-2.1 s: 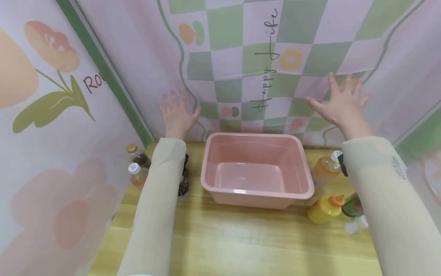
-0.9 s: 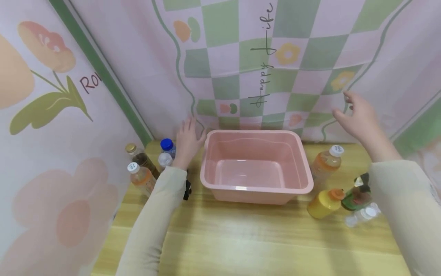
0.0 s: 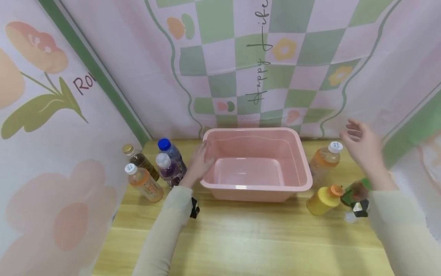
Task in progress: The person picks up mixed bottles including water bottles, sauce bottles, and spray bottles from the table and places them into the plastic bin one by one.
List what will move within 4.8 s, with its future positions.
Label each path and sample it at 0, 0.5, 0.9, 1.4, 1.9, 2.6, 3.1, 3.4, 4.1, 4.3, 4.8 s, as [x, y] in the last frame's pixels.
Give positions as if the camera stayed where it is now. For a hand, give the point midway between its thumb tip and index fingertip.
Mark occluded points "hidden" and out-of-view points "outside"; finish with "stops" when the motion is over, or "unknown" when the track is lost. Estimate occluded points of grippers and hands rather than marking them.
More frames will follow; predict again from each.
orange drink bottle with white cap: [323, 163] [323, 163] [323, 163] [321, 163] [322, 163] [326, 159] [329, 148] [331, 142] [318, 130] [307, 128] [279, 128]
right hand: [354, 124] [348, 134] [342, 140] [338, 143] [338, 146] [349, 135] [355, 121] [362, 109] [351, 89] [335, 87] [294, 94]

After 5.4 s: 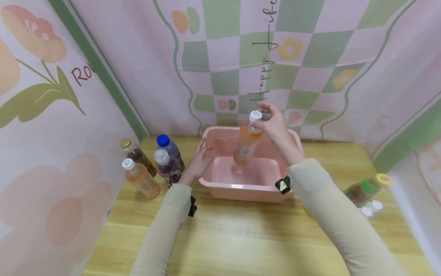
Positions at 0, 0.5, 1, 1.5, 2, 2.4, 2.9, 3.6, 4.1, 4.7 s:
orange drink bottle with white cap: [248, 141] [231, 147] [228, 149] [224, 151] [223, 151] [222, 151] stops
right hand: [264, 114] [246, 126] [244, 131] [238, 134] [235, 133] [234, 132] [237, 133] [261, 133] [295, 126] [365, 122]

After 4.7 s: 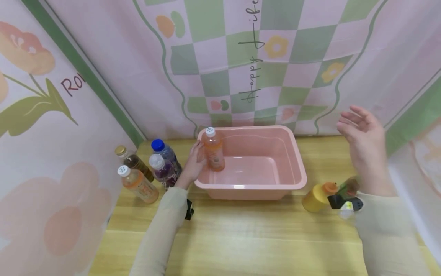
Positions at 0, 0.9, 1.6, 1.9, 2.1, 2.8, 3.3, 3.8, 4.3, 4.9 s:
green-labeled sauce bottle with yellow cap: [351, 189] [351, 189] [351, 189] [351, 189] [351, 189] [353, 184] [353, 179] [356, 174] [355, 158] [334, 134]
right hand: [353, 115] [401, 144] [388, 158] [384, 161] [381, 162] [381, 162] [383, 160] [390, 150] [399, 128] [379, 94]

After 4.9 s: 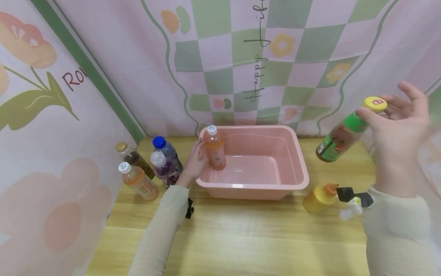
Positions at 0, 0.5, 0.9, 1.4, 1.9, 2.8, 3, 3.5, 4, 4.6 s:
green-labeled sauce bottle with yellow cap: [343, 136] [300, 131] [268, 136] [248, 143] [239, 148] [233, 154] stops
right hand: [387, 96] [328, 91] [286, 101] [258, 116] [247, 125] [241, 135] [241, 136] [241, 138] [241, 136] [245, 135]

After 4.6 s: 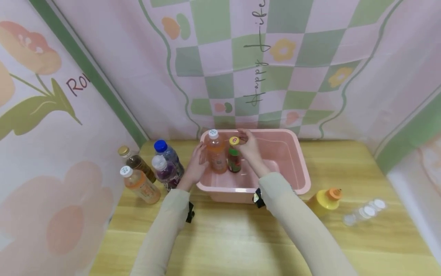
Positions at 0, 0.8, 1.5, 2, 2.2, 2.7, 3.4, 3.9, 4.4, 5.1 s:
yellow squeeze bottle with orange cap: [324, 202] [324, 202] [324, 202] [324, 202] [324, 202] [324, 202] [322, 201] [320, 197] [318, 192] [316, 188]
right hand: [246, 138] [276, 130] [329, 144] [345, 157] [344, 163] [336, 177] [339, 186] [337, 183] [335, 178] [338, 172]

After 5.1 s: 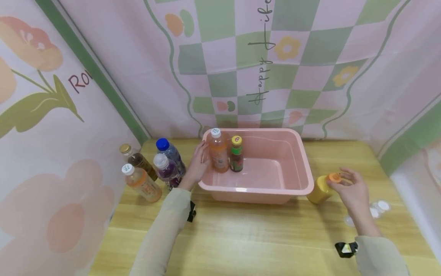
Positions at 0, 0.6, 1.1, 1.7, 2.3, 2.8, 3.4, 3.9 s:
yellow squeeze bottle with orange cap: [322, 189] [331, 175] [335, 158] [303, 138] [268, 140] [255, 148] [252, 153] [252, 155]
right hand: [341, 172] [356, 158] [367, 136] [326, 112] [282, 117] [266, 128] [260, 135] [259, 139]

